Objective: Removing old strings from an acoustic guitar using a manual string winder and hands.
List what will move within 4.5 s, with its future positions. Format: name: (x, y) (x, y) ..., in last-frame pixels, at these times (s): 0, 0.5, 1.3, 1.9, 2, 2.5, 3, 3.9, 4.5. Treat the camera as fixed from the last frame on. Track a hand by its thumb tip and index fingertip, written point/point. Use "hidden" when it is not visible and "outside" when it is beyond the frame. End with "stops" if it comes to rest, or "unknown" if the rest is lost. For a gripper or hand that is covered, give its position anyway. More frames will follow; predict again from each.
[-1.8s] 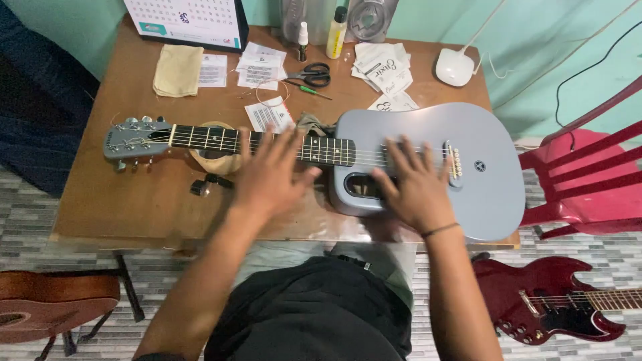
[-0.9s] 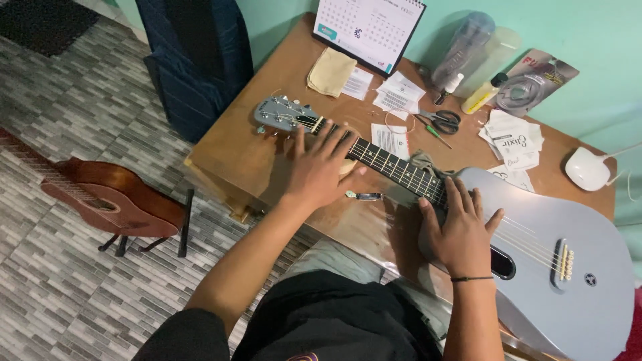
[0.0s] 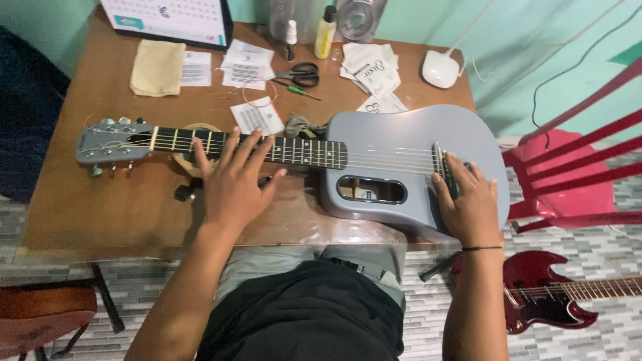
black string winder with cutter: (194, 191) (194, 191) (194, 191) (194, 191) (210, 207) (231, 243) (253, 242) (299, 253) (327, 234)
left hand: (281, 173)/(271, 140) (280, 171)/(273, 136) (278, 182)/(272, 138) (200, 206)/(186, 183) (197, 201)/(190, 186) (203, 220)/(205, 223) (246, 236)/(235, 219) (296, 267)/(281, 230) (314, 240)/(314, 256)
right hand: (434, 176)/(446, 155) (440, 184)/(450, 162) (406, 164)/(433, 144) (367, 207)/(382, 179) (358, 215)/(378, 183) (289, 251)/(290, 252) (287, 222)/(279, 226) (305, 235)/(305, 226) (326, 218)/(325, 222)

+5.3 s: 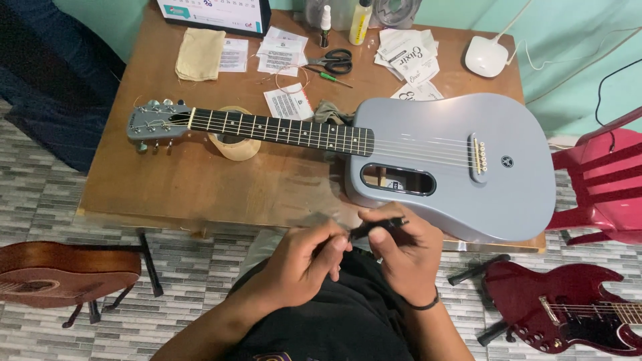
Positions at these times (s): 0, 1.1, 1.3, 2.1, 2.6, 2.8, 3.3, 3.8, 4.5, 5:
black string winder with cutter: (361, 231) (346, 198) (360, 189) (402, 181) (405, 186) (417, 182) (384, 177) (457, 170) (519, 174) (531, 177)
left hand: (341, 241)/(346, 255) (333, 205)/(347, 189) (337, 196)/(359, 189) (375, 189)/(384, 171) (384, 202)/(383, 186) (387, 201)/(388, 184) (379, 191)/(377, 177) (421, 176)/(424, 175) (441, 160)/(439, 172) (446, 166)/(444, 181)
right hand: (376, 227)/(364, 216) (389, 208)/(405, 198) (387, 201)/(407, 197) (416, 202)/(423, 190) (408, 199)/(409, 186) (423, 199)/(429, 179) (518, 184)/(556, 171) (507, 185)/(549, 167) (513, 186)/(557, 167) (513, 186)/(558, 166)

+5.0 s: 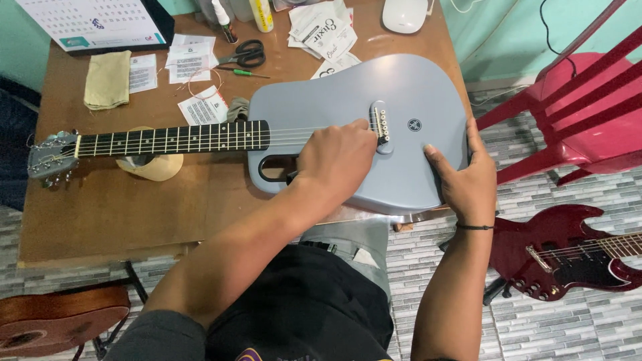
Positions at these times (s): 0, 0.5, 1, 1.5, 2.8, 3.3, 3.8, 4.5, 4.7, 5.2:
black string winder with cutter: (379, 141) (376, 146) (371, 146) (380, 145) hidden (343, 198) (347, 164) (350, 147) (349, 145) (299, 145)
left hand: (352, 141)/(355, 157) (358, 157)/(359, 165) (356, 155)/(363, 151) (362, 155)/(362, 164) (359, 132)/(360, 141) (347, 146)/(355, 153) (353, 150)/(359, 141) (350, 144)/(354, 134) (348, 142)/(352, 132) (300, 138)/(301, 126)
right hand: (428, 147)/(472, 114) (426, 147)/(472, 118) (427, 148)/(471, 117) (427, 147)/(470, 116) (425, 146)/(469, 115) (425, 146)/(469, 115) (428, 149)/(461, 116) (388, 141)/(389, 137) (387, 140)/(390, 138) (353, 132)/(358, 128)

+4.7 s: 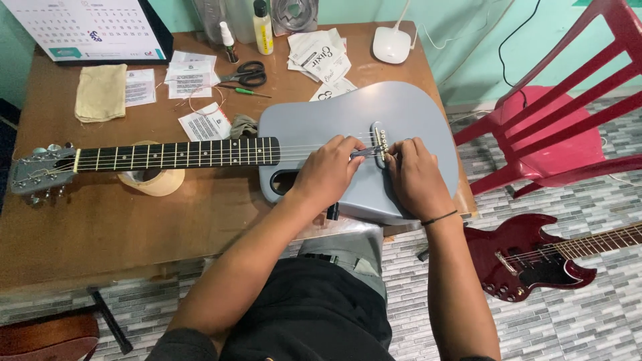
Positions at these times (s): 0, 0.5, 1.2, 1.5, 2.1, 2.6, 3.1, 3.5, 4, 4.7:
black string winder with cutter: (354, 160) (319, 159) (182, 192) (162, 184) (184, 207) (197, 209) stops
left hand: (358, 158)/(360, 149) (322, 154)/(321, 143) (33, 207)/(51, 214) (32, 205)/(56, 205) (34, 202)/(62, 202) (55, 202)/(55, 200) (37, 201)/(63, 204) (62, 197)/(59, 202) (28, 204)/(65, 200) (29, 202)/(63, 200)
right hand: (390, 157)/(392, 154) (366, 149)/(371, 146) (139, 208)/(141, 226) (111, 205)/(120, 218) (165, 227)/(158, 216) (186, 181)/(180, 165) (195, 183)/(190, 154) (196, 223)/(193, 208) (191, 181)/(180, 150) (199, 171)/(204, 154)

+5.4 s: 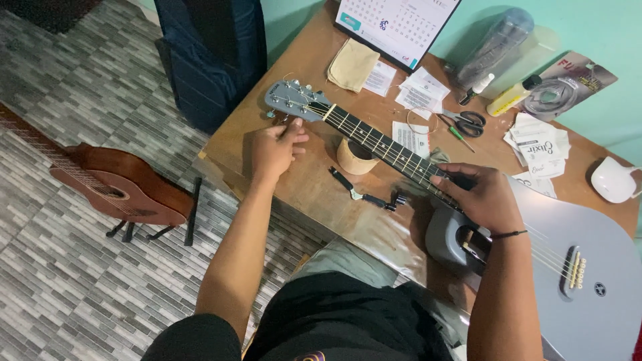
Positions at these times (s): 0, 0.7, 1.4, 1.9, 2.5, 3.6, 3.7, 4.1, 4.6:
left hand: (299, 118)/(305, 132) (297, 120)/(300, 136) (303, 120)/(298, 131) (307, 129)/(299, 126) (286, 114)/(291, 123) (290, 116)/(295, 127) (292, 120)/(294, 127) (293, 122)/(290, 126) (284, 114)/(291, 131)
right hand: (435, 181)/(438, 171) (435, 186)/(439, 172) (434, 185)/(439, 166) (401, 161)/(407, 148) (379, 148)/(386, 137) stops

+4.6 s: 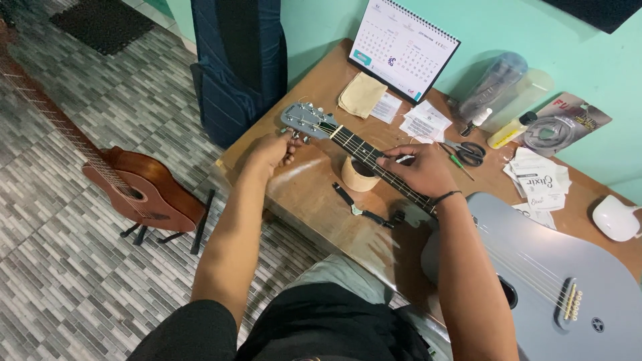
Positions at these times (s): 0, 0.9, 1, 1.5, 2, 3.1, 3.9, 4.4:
left hand: (293, 132)/(299, 147) (295, 133)/(298, 142) (300, 139)/(296, 139) (298, 133)/(297, 147) (299, 138)/(296, 138) (301, 135)/(288, 142) (311, 140)/(307, 151) (308, 141)/(307, 141)

